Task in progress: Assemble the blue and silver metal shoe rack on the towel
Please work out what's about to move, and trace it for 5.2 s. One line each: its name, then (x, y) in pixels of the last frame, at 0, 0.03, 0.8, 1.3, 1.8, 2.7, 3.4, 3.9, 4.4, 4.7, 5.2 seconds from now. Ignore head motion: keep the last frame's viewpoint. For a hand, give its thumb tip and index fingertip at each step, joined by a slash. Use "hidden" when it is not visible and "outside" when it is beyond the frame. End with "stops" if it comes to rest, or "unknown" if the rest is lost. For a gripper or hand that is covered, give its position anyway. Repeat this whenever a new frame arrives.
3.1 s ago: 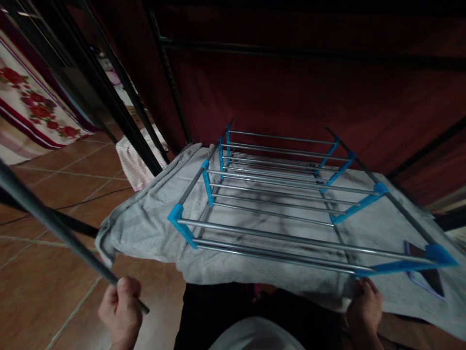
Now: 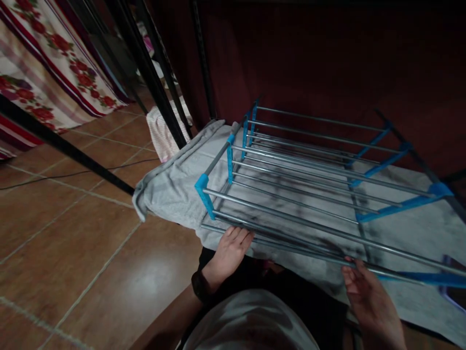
silver metal rod: (288, 247) (287, 246) (294, 241) (306, 239) (313, 241) (305, 242) (311, 243) (307, 239) (310, 240) (307, 240) (306, 242)
left hand: (246, 240)/(254, 235) (246, 240)/(254, 234) (256, 237)/(272, 233) (266, 235)/(280, 230) (268, 234)/(288, 230) (280, 237)/(293, 231) (285, 241)/(299, 235) (287, 237)/(301, 235) (285, 237)/(296, 234) (284, 240)/(293, 235) (269, 242)/(279, 240)

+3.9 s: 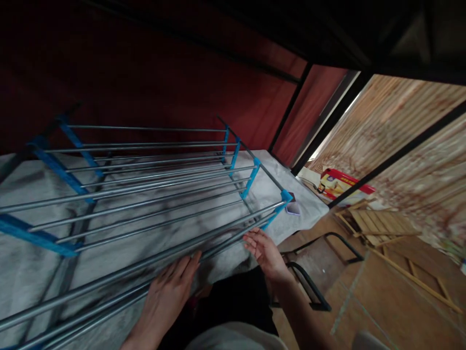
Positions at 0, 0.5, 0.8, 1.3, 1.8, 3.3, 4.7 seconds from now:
silver metal rod: (205, 256) (207, 254) (205, 257) (205, 260) (207, 260) (202, 260) (198, 264)
left hand: (187, 270)/(200, 255) (186, 271)/(197, 257) (186, 275)/(196, 260) (171, 293)/(185, 277) (163, 299)/(184, 276) (198, 270)/(214, 254) (212, 261)/(226, 243)
right hand: (251, 235)/(253, 232) (252, 232)/(255, 232) (252, 229)/(252, 227) (251, 225)/(250, 224) (252, 224)/(251, 225) (259, 226)/(261, 228) (258, 225)/(261, 224)

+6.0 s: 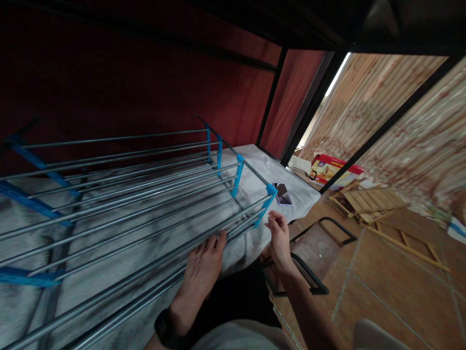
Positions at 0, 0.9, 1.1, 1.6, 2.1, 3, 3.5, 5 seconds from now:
silver metal rod: (191, 268) (188, 264) (188, 263) (189, 267) (187, 266) (190, 262) (192, 263) (170, 282)
left hand: (214, 249)/(223, 235) (215, 246)/(224, 233) (214, 246)/(224, 233) (219, 244)/(226, 235) (220, 241)/(226, 232) (222, 238)/(227, 232) (221, 242)/(229, 236) unknown
right hand: (270, 220)/(272, 215) (266, 218)/(268, 206) (265, 217)/(267, 206) (265, 214)/(266, 203) (265, 215)/(265, 204) (264, 217)/(266, 205) (264, 217)/(266, 204) outside

